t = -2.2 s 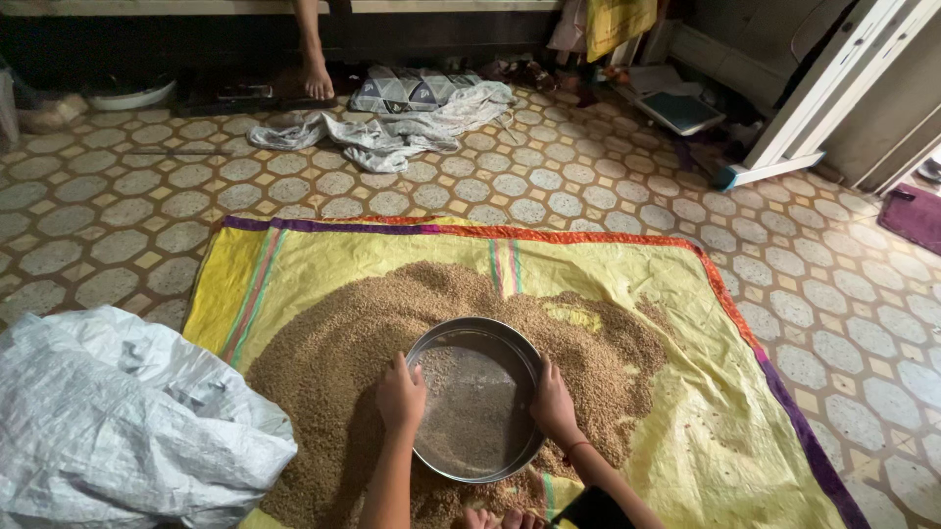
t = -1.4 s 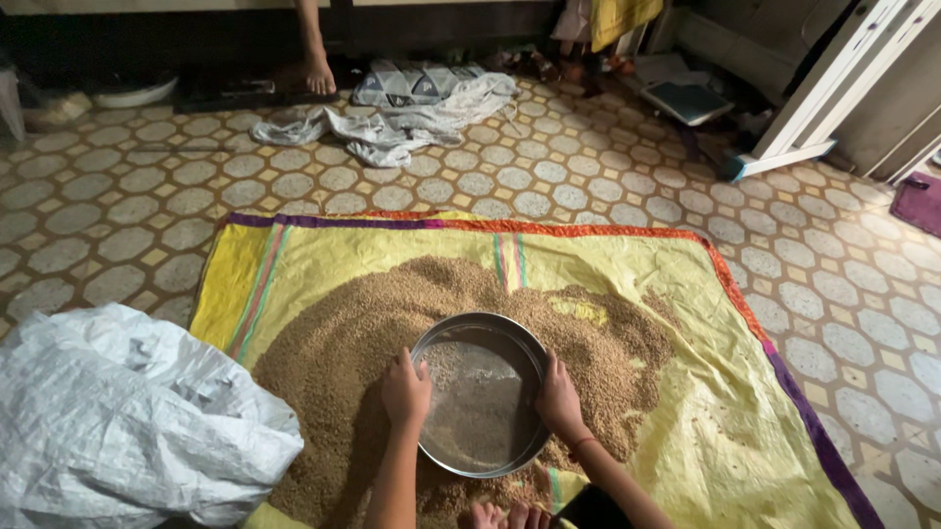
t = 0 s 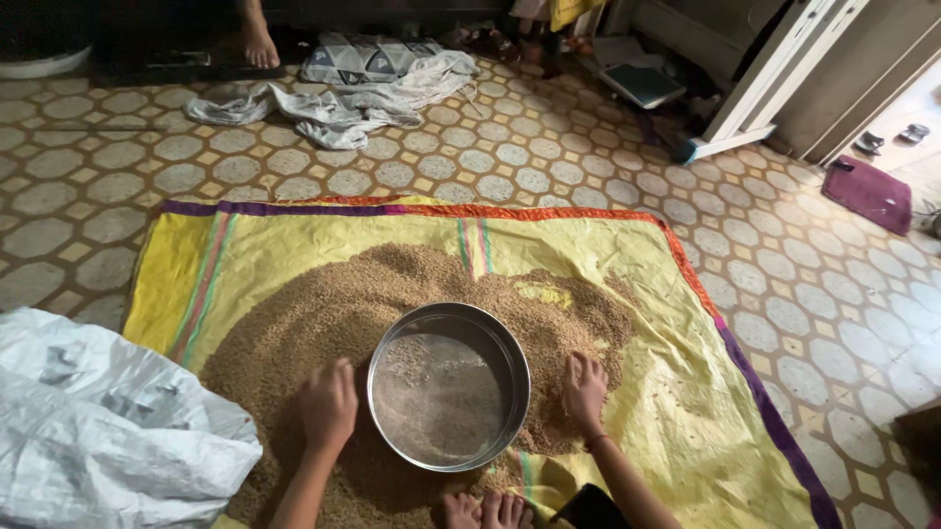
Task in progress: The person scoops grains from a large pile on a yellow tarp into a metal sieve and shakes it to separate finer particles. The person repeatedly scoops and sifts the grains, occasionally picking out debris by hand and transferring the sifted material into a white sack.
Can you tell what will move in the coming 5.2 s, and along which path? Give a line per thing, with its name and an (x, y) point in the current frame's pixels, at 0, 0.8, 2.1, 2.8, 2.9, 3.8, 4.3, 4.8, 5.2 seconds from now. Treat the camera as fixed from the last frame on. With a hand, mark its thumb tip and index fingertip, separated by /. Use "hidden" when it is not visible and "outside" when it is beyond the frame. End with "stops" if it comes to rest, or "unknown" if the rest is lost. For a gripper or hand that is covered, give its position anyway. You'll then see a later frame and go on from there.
round metal sieve: (448, 386) (448, 386) (448, 386) (448, 386) (458, 386) (439, 382) (482, 414) (481, 375) (406, 383)
left hand: (346, 369)/(345, 363) (333, 420)/(348, 416) (409, 371)/(423, 355) (403, 394)/(381, 369) (387, 399)/(364, 389) (367, 415)/(346, 411) (418, 437)/(399, 402) (404, 386)/(395, 376) (329, 410)/(314, 392)
right hand: (566, 357)/(575, 351) (545, 374)/(536, 374) (472, 337)/(459, 347) (500, 403)/(500, 367) (502, 406)/(503, 373) (520, 403)/(527, 399) (557, 428)/(552, 416) (561, 385)/(561, 360) (495, 382)/(496, 352)

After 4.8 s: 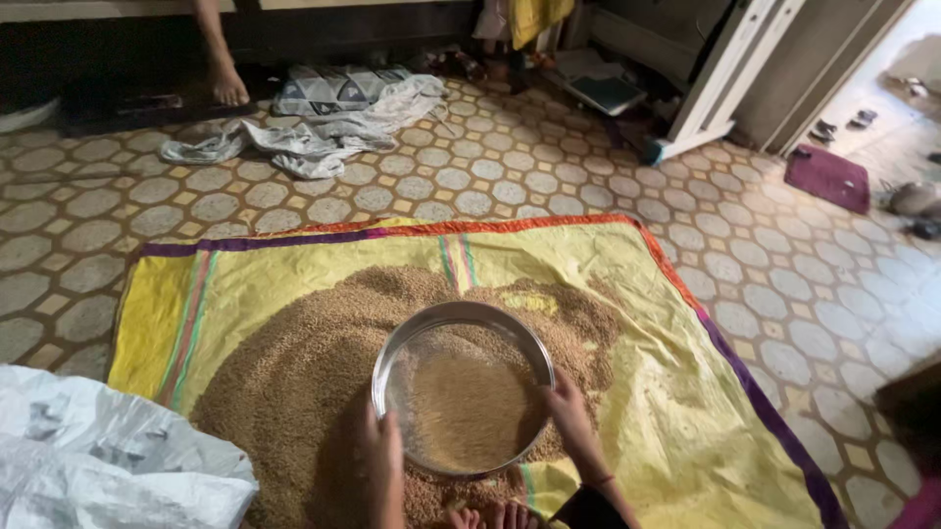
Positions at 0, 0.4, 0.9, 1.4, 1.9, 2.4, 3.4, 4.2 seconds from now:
round metal sieve: (463, 388) (388, 404) (416, 388) (417, 385) (452, 372) (413, 382) (372, 405) (381, 403)
left hand: (386, 407)/(377, 398) (311, 439)/(296, 423) (339, 408)/(331, 402) (335, 400)/(322, 396) (375, 377)/(359, 363) (330, 388)/(318, 378) (287, 434)/(280, 423) (301, 432)/(290, 431)
right hand: (542, 389)/(541, 365) (477, 393)/(476, 363) (500, 379)/(496, 358) (493, 368)/(492, 344) (530, 373)/(529, 348) (495, 386)/(493, 360) (460, 393)/(458, 360) (460, 382)/(459, 352)

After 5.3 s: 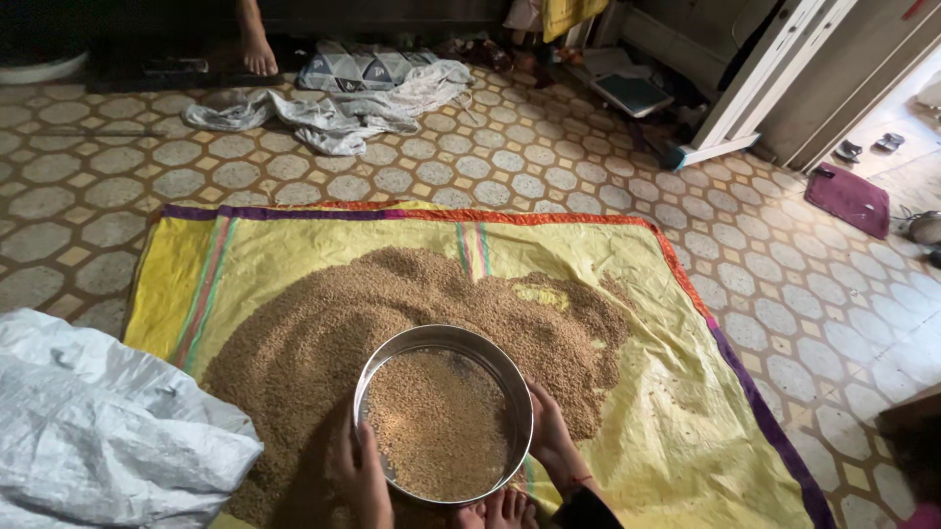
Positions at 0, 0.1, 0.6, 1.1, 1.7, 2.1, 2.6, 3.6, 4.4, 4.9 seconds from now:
round metal sieve: (443, 414) (436, 415) (413, 409) (430, 400) (423, 402) (448, 398) (475, 406) (468, 401) (378, 435) (410, 425)
left hand: (366, 427)/(354, 417) (355, 427)/(349, 417) (324, 424)/(322, 407) (338, 406)/(340, 397) (327, 403)/(327, 396) (362, 407)/(370, 399) (385, 432)/(378, 415) (391, 423)/(380, 408) (351, 463)/(325, 446) (405, 452)/(371, 424)
right hand: (530, 382)/(507, 382) (521, 384)/(503, 386) (502, 387)/(493, 371) (519, 382)/(503, 376) (502, 386)/(493, 368) (528, 381)/(519, 371) (559, 373)/(552, 368) (540, 382)/(539, 375) (472, 410)/(463, 405) (511, 389)/(506, 382)

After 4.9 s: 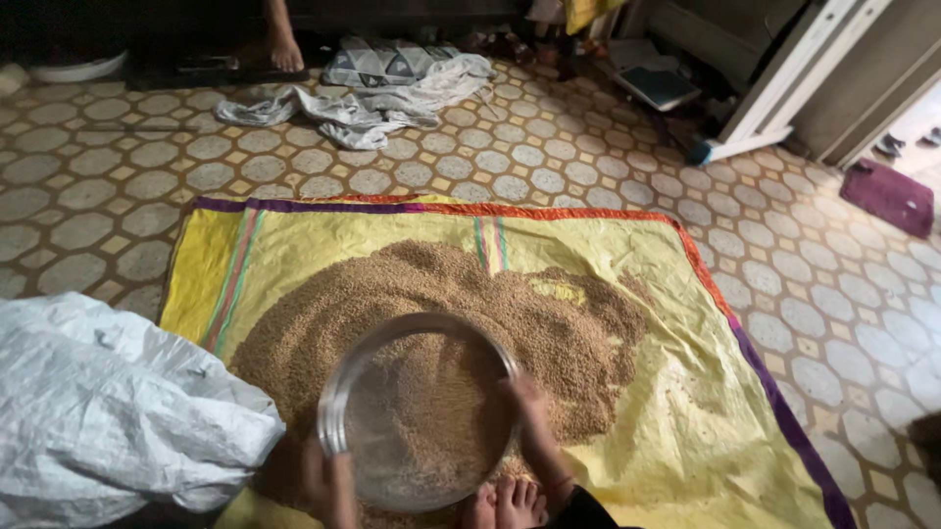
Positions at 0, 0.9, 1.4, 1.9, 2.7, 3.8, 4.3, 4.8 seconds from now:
round metal sieve: (421, 413) (510, 403) (504, 408) (435, 416) (524, 397) (505, 388) (476, 399) (421, 416)
left hand: (414, 438)/(383, 410) (435, 428)/(401, 418) (432, 436)/(404, 416) (414, 436)/(388, 415) (409, 434)/(389, 415) (445, 432)/(417, 411) (406, 434)/(379, 421) (406, 424)/(374, 414)
right hand: (521, 380)/(516, 374) (596, 379)/(585, 377) (594, 381)/(581, 377) (522, 402)/(519, 400) (602, 376)/(595, 372) (586, 371)/(575, 359) (556, 374)/(555, 361) (510, 373)/(503, 364)

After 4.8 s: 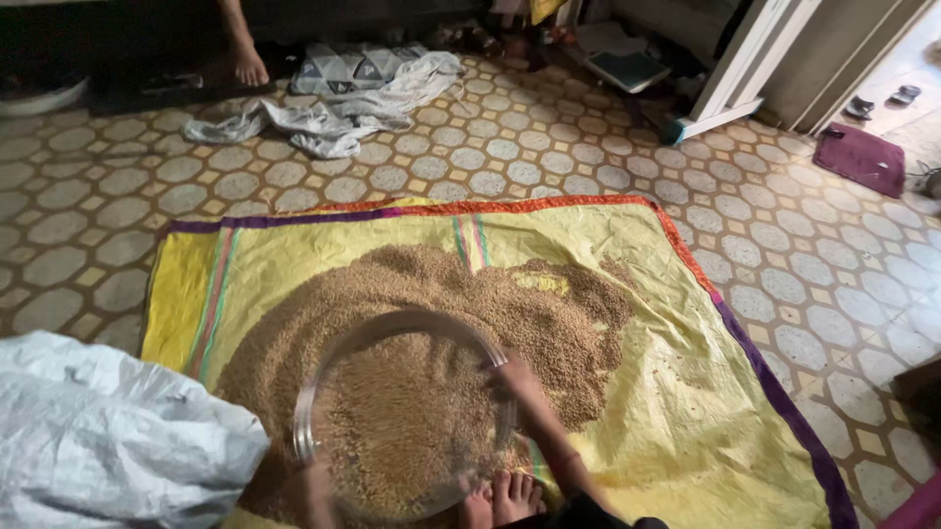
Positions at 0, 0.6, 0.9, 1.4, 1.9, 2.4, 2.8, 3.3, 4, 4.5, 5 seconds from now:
round metal sieve: (404, 417) (373, 419) (521, 375) (462, 388) (340, 437) (428, 411) (448, 408) (376, 430) (403, 418) (390, 423) (493, 383)
left hand: (390, 426)/(359, 418) (370, 396)/(337, 387) (445, 392)/(396, 380) (407, 404)/(370, 395) (326, 419)/(306, 401) (319, 443)/(295, 430) (334, 442)/(307, 434) (373, 434)/(354, 420) (325, 437)/(291, 440) (352, 438)/(325, 431) (424, 407)/(395, 396)
right hand: (490, 368)/(483, 360) (460, 397)/(465, 373) (589, 354)/(573, 351) (540, 370)/(532, 367) (432, 404)/(431, 397) (504, 381)/(496, 373) (527, 380)/(521, 377) (457, 407)/(457, 392) (492, 387)/(482, 379) (478, 388)/(473, 381) (556, 360)/(547, 354)

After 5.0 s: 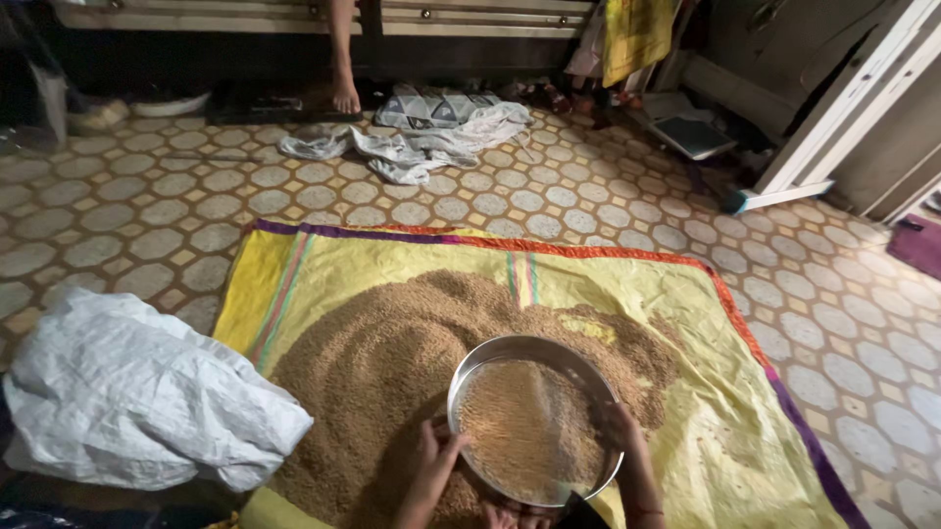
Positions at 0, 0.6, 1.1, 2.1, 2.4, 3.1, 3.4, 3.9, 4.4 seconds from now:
round metal sieve: (535, 422) (526, 432) (433, 445) (518, 437) (446, 451) (485, 433) (420, 460) (442, 465) (569, 451)
left hand: (466, 435)/(436, 422) (453, 442)/(416, 426) (347, 450)/(330, 434) (439, 443)/(414, 421) (361, 451)/(355, 427) (406, 441)/(400, 428) (347, 475)/(313, 453) (369, 481)/(349, 452) (503, 464)/(464, 432)
right hand: (601, 407)/(591, 400) (598, 417)/(597, 401) (522, 450)/(524, 419) (601, 426)/(592, 415) (522, 449)/(527, 428) (572, 424)/(564, 421) (510, 438)/(507, 421) (522, 442)/(523, 433) (647, 435)/(629, 430)

